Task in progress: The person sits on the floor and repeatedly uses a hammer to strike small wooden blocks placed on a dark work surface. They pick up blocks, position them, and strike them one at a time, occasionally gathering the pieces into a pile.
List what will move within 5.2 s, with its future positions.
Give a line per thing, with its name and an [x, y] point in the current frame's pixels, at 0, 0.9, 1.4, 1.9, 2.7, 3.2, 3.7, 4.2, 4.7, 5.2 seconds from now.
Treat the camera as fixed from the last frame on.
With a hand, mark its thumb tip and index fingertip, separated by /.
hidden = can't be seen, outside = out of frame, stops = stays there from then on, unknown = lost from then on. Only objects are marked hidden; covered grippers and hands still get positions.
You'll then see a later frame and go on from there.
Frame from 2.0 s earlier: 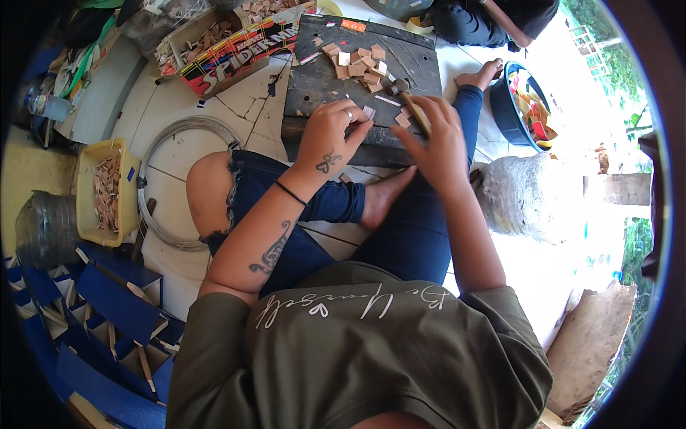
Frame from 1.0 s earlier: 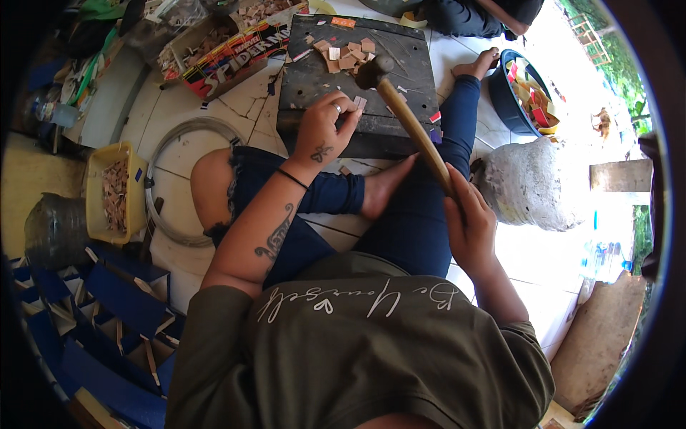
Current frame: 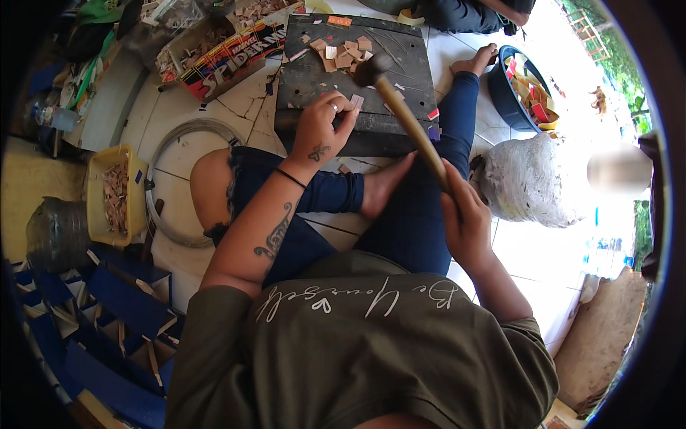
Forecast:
wooden-handled hammer: [413, 129] [420, 122] [437, 139] [437, 139] [437, 139] [437, 139] [437, 139] [437, 139] [419, 122] [417, 131]
short metal wire: hidden hidden hidden [402, 58] [370, 93] [366, 113] [359, 113] [357, 111] hidden hidden
left hand: [354, 110]/[348, 112] [132, 158]/[132, 159] [179, 112]/[165, 96] [344, 75]/[340, 65] [355, 124]/[351, 117] [349, 120]/[346, 111] [353, 121]/[347, 113] [354, 118]/[350, 112] [359, 112]/[355, 112] [357, 112]/[353, 112]
right hand: [443, 194]/[443, 157] [443, 146]/[451, 126] [398, 59]/[407, 56] [404, 60]/[400, 60] [369, 96]/[368, 93] [366, 102]/[369, 98] [364, 109]/[364, 102] [358, 112]/[361, 104] [437, 153]/[437, 124] [435, 181]/[436, 146]

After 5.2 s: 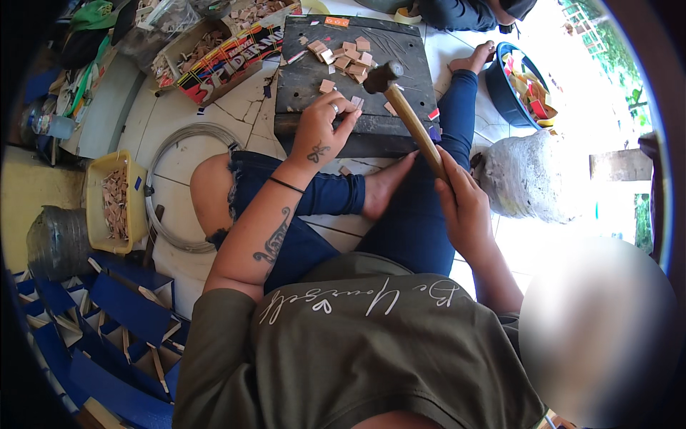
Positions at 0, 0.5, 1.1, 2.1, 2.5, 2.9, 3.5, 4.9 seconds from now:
wooden-handled hammer: [419, 133] [414, 134] [424, 121] [398, 77] [398, 77] [398, 77] [423, 123] [416, 136]
small wooden block: [355, 108] [355, 109] [356, 108] [374, 125] [359, 113] [355, 117] [357, 110] [356, 110]
left hand: [357, 113]/[353, 114] [357, 113]/[353, 114] [357, 112]/[353, 112] [373, 129]/[373, 136] [364, 119]/[361, 114] [358, 122]/[353, 118] [358, 114]/[354, 114] [358, 114]/[354, 115]
right hand: [437, 182]/[438, 148] [434, 186]/[434, 149] [435, 150]/[436, 123] [389, 99]/[375, 113] [373, 93]/[376, 90] [358, 106]/[362, 102] [435, 145]/[447, 121] [446, 198]/[445, 168]

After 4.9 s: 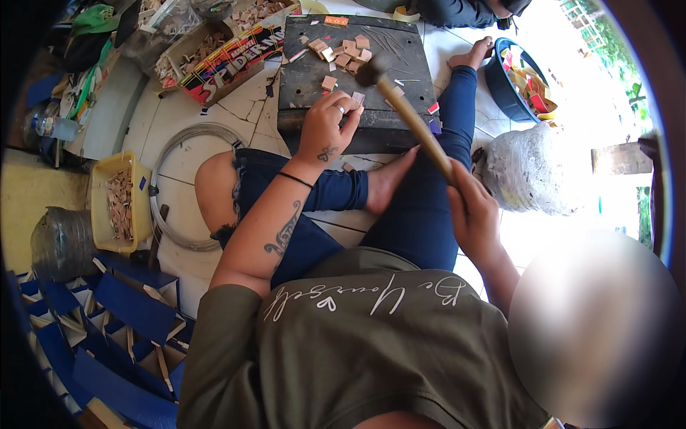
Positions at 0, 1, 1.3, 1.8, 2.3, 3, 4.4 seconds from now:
wooden-handled hammer: [416, 127] [435, 113] [419, 117] stops
small wooden block: [329, 83] [329, 83] [329, 83] [329, 83] [329, 83] [352, 113] [352, 106]
short metal wire: hidden hidden hidden hidden [403, 55] [364, 110] [358, 104]
left hand: [359, 109]/[355, 110] [357, 107]/[353, 107] [181, 134]/[181, 132] [122, 171]/[111, 168] [328, 91]/[327, 73] [353, 120]/[349, 115] [360, 113]/[357, 107]
right hand: [447, 189]/[446, 159] [457, 166]/[456, 140] [444, 149]/[448, 128] [406, 63]/[408, 61] [407, 57]/[408, 60] [364, 98]/[367, 95] [359, 106]/[365, 102]

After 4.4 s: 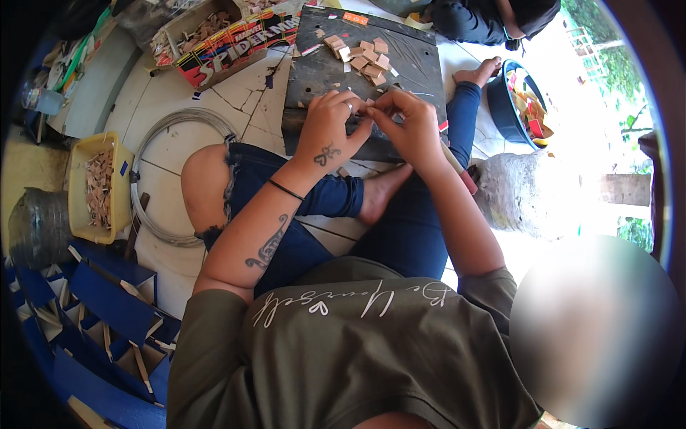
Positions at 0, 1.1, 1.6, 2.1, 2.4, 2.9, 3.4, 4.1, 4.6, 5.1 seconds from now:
wooden-handled hammer: [450, 159] [424, 139] [423, 141] [440, 134] [429, 144] [413, 159] [416, 158] [433, 140] [431, 139] [428, 134]
small wooden block: [364, 114] [366, 111] [366, 112] [359, 106] [355, 113] [349, 124] [350, 121] [369, 115] [370, 107] [371, 108]
left hand: [370, 121]/[368, 114] [366, 115]/[362, 115] [366, 116]/[363, 117] [361, 111]/[355, 112] [367, 121]/[361, 109] [350, 129]/[349, 123] [353, 128]/[346, 126] [372, 117]/[371, 109] [373, 114]/[370, 110] [375, 113]/[368, 114]
right hand: [371, 114]/[377, 110] [446, 201]/[449, 160] [444, 201]/[449, 161] [450, 194]/[455, 159] [439, 195]/[444, 165] [429, 206]/[431, 173] [428, 202]/[430, 167] [445, 193]/[449, 159] [450, 202]/[456, 160] [453, 195]/[455, 153]

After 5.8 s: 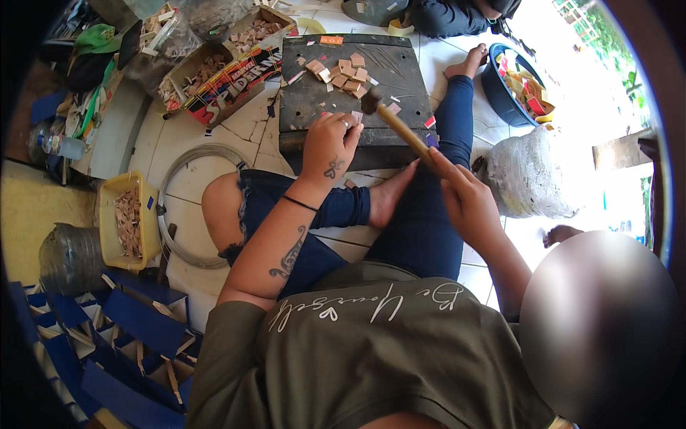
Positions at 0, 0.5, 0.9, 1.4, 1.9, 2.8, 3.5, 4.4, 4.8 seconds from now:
left hand: [360, 125]/[354, 127] [360, 126]/[358, 122] [349, 124]/[348, 123] [126, 211]/[127, 216] [219, 118]/[211, 103] [351, 135]/[349, 126] [354, 137]/[349, 129] [360, 127]/[356, 125] [357, 127]/[354, 127]
right hand: [445, 183]/[434, 142] [448, 186]/[431, 148] [444, 173]/[438, 140] [414, 114]/[416, 95] [400, 75]/[405, 70] [367, 108]/[366, 108] [362, 124]/[366, 119] [371, 122]/[376, 109] [431, 171]/[433, 146]

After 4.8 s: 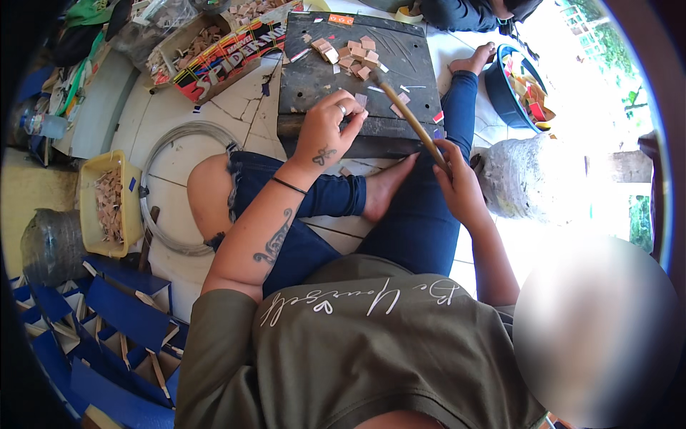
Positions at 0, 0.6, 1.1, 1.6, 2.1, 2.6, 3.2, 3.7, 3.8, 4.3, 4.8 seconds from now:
wooden-handled hammer: [418, 129] [424, 135] [427, 137] [428, 138] [432, 120] [447, 141] stops
small wooden block: [361, 109] [361, 109] [360, 110] [361, 110] [287, 108] hidden hidden hidden hidden hidden hidden
short metal wire: hidden hidden hidden hidden hidden hidden [415, 80] [376, 111] [370, 115] stops
left hand: [362, 114]/[360, 114] [363, 113]/[359, 113] [362, 113]/[358, 114] [362, 112]/[357, 114] [278, 108]/[279, 108] [101, 193]/[94, 193] [367, 78]/[362, 67] [357, 124]/[354, 116] stops
right hand: [434, 167]/[438, 142] [454, 201]/[456, 167] [455, 201]/[458, 167] [452, 199]/[454, 165] [450, 156]/[452, 134] [411, 70]/[415, 64] [419, 72]/[417, 71] [379, 100]/[379, 98] [371, 107]/[374, 103] [367, 112]/[374, 110] [367, 113]/[371, 108]

